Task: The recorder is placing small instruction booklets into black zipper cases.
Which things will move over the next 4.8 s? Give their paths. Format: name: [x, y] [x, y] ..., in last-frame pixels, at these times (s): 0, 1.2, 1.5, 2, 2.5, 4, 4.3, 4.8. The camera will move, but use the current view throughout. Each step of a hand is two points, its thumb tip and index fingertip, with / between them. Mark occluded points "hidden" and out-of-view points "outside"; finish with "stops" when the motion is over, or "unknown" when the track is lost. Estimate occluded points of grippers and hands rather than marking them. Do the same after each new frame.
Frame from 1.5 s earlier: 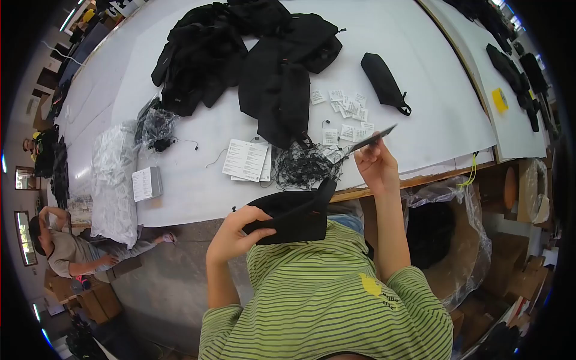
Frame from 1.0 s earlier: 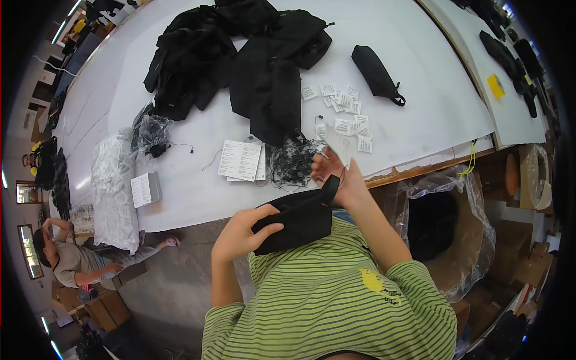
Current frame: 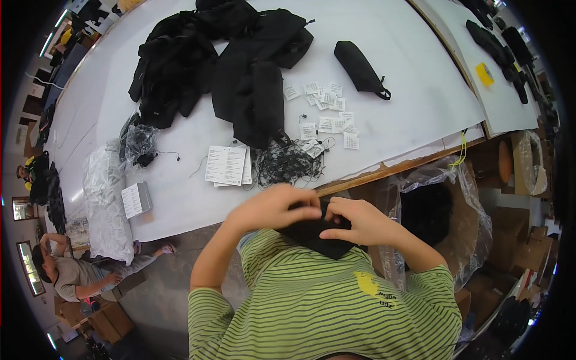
black zipper case: [317, 229] [256, 154] [245, 154] [230, 157] [261, 177] [235, 177] [221, 173] [261, 149]
left hand: [315, 213]/[313, 207] [264, 161]/[266, 146] [254, 152]/[243, 142] [242, 164]/[226, 149] [277, 181]/[270, 161] [233, 163]/[244, 148] [210, 160]/[224, 151] [237, 167]/[229, 147]
right hand: [325, 233]/[332, 223] [285, 174]/[291, 164] [323, 139]/[317, 152] [320, 145]/[317, 158] [290, 131]/[279, 117] [266, 192]/[272, 187] [266, 212]/[270, 201] [307, 163]/[294, 131]

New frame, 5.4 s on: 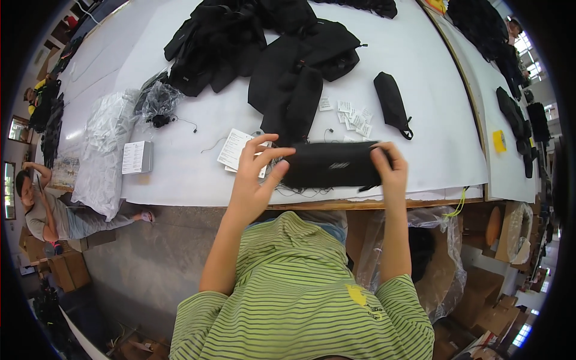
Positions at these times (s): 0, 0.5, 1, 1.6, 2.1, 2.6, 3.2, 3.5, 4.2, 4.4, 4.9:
black zipper case: [331, 165] [403, 100] stops
black and white instruction booklet: hidden hidden hidden [243, 149] [243, 151] [229, 151] [248, 164] [270, 174] [289, 192] [288, 196] [296, 212]
thin black tag string: hidden hidden hidden hidden hidden [389, 163] [365, 161] [371, 152] [313, 179] [313, 183] [309, 195]
left hand: [287, 164]/[288, 155] outside unknown
right hand: [372, 150]/[372, 152] [409, 122]/[409, 111] [355, 127]/[355, 123] [351, 144]/[356, 143] [342, 142]/[347, 141] [410, 163]/[413, 162] [372, 162]/[376, 161] [375, 155]/[379, 156] [310, 184]/[315, 180] [309, 188]/[313, 182] [309, 202]/[311, 194]

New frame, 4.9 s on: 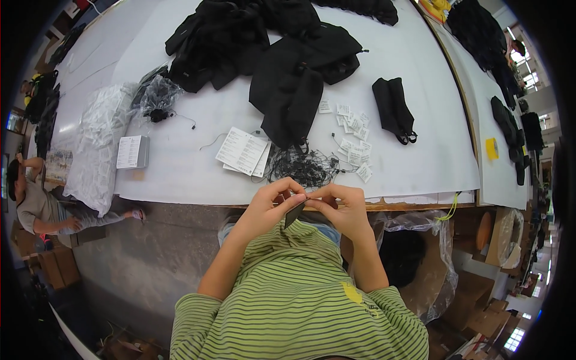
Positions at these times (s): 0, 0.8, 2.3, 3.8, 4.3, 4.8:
black zipper case: [305, 108] [304, 108] [302, 154] stops
black and white instruction booklet: [294, 212] [326, 206] [297, 206] [305, 199] [308, 199] [316, 207]
thin black tag string: [307, 195] [326, 190] [310, 189] [303, 185] [301, 190] [316, 187]
left hand: [303, 197]/[302, 197] [311, 157]/[303, 152] [297, 186]/[297, 183] [297, 187]/[294, 187] [297, 191]/[293, 189] [310, 208]/[305, 204]
right hand: [307, 203]/[310, 194] [327, 192]/[328, 192] [324, 184]/[327, 178] [308, 186]/[308, 185] [305, 189]/[306, 188] [315, 175]/[314, 179]

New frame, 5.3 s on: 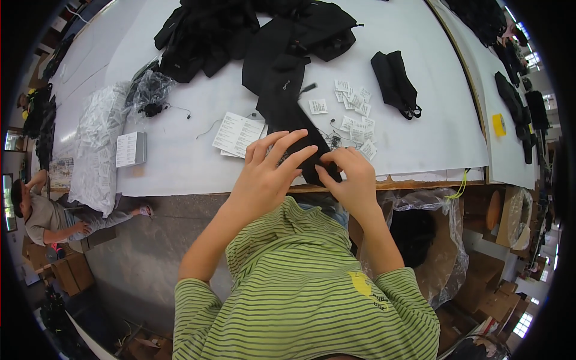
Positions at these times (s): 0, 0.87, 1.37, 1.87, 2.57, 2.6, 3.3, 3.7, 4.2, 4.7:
black zipper case: [299, 135] [284, 179] [282, 179] [281, 176] [290, 195] [286, 204] [287, 244] [304, 235] [303, 232] [315, 221]
black and white instruction booklet: hidden hidden hidden hidden hidden hidden [377, 175] [387, 145] [374, 143] [319, 184]
thin black tag string: hidden hidden hidden hidden hidden hidden hidden [369, 175] [361, 185] hidden
left hand: [298, 172]/[311, 150] [271, 188]/[280, 175] [268, 187]/[275, 174] [268, 186]/[273, 172] [270, 207]/[258, 197] [270, 215]/[258, 204] [273, 265]/[278, 257] [296, 248]/[291, 235] [293, 238]/[288, 227] [297, 222]/[299, 212]
right hand: [320, 169]/[326, 162] [306, 198]/[306, 197] [305, 203]/[303, 197] [300, 195]/[290, 184] [316, 202]/[320, 165] [318, 203]/[321, 170] [375, 191]/[371, 169] [392, 139]/[388, 143] [380, 139]/[370, 145] [335, 193]/[345, 197]

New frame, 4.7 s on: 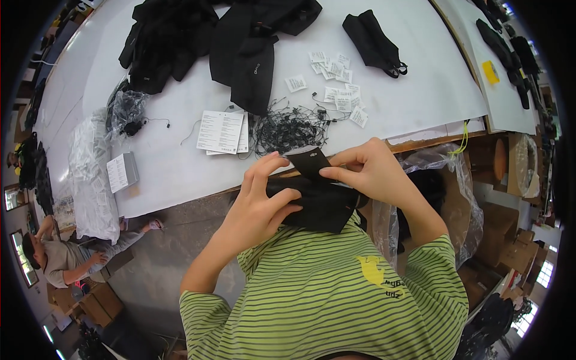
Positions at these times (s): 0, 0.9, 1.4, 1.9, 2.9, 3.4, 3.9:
black zipper case: [313, 203] [308, 193] [329, 152] [267, 138] [293, 156] [265, 145] [262, 143]
left hand: [295, 209]/[294, 198] [308, 102]/[299, 98] [294, 80]/[290, 77] [279, 155]/[275, 129] [299, 159]/[293, 141] [260, 140]/[267, 126] [257, 132]/[265, 124]
right hand: [328, 171]/[340, 172] [330, 211]/[335, 197] [353, 173]/[360, 166] [304, 169]/[310, 158] [319, 117]/[324, 112] [296, 184]/[302, 175] [302, 192]/[305, 183]

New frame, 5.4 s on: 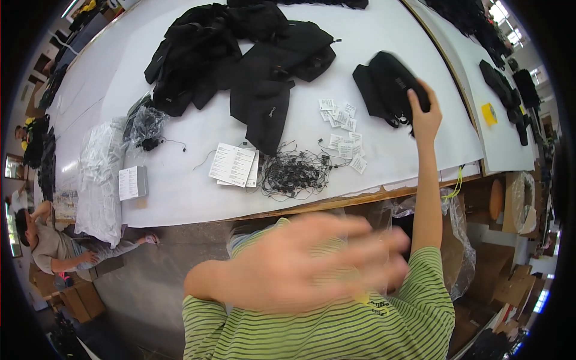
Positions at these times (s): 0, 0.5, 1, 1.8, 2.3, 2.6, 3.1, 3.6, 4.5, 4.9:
black and white instruction booklet: [230, 164] [230, 164] [230, 164] [219, 165] [237, 180] [250, 186] [270, 191] [279, 204] [264, 186] [268, 195]
thin black tag string: hidden hidden hidden hidden [322, 146] [324, 147] [289, 182] [293, 176] [286, 185] [286, 182]
left hand: [350, 266]/[394, 264] [335, 348]/[363, 358] [219, 165]/[198, 151] [217, 168]/[206, 162] [245, 180]/[230, 170] [272, 192]/[246, 172] [276, 189]/[269, 185] [286, 192]/[287, 185] [277, 189]/[271, 178] [278, 195]/[274, 187]
right hand: [411, 90]/[417, 81] [403, 99]/[409, 97] [350, 119]/[352, 114] [333, 141]/[337, 140] [326, 151]/[329, 147] [329, 147]/[333, 145] [292, 183]/[297, 181] [294, 177]/[298, 163] [290, 190]/[292, 188] [288, 187]/[290, 185]

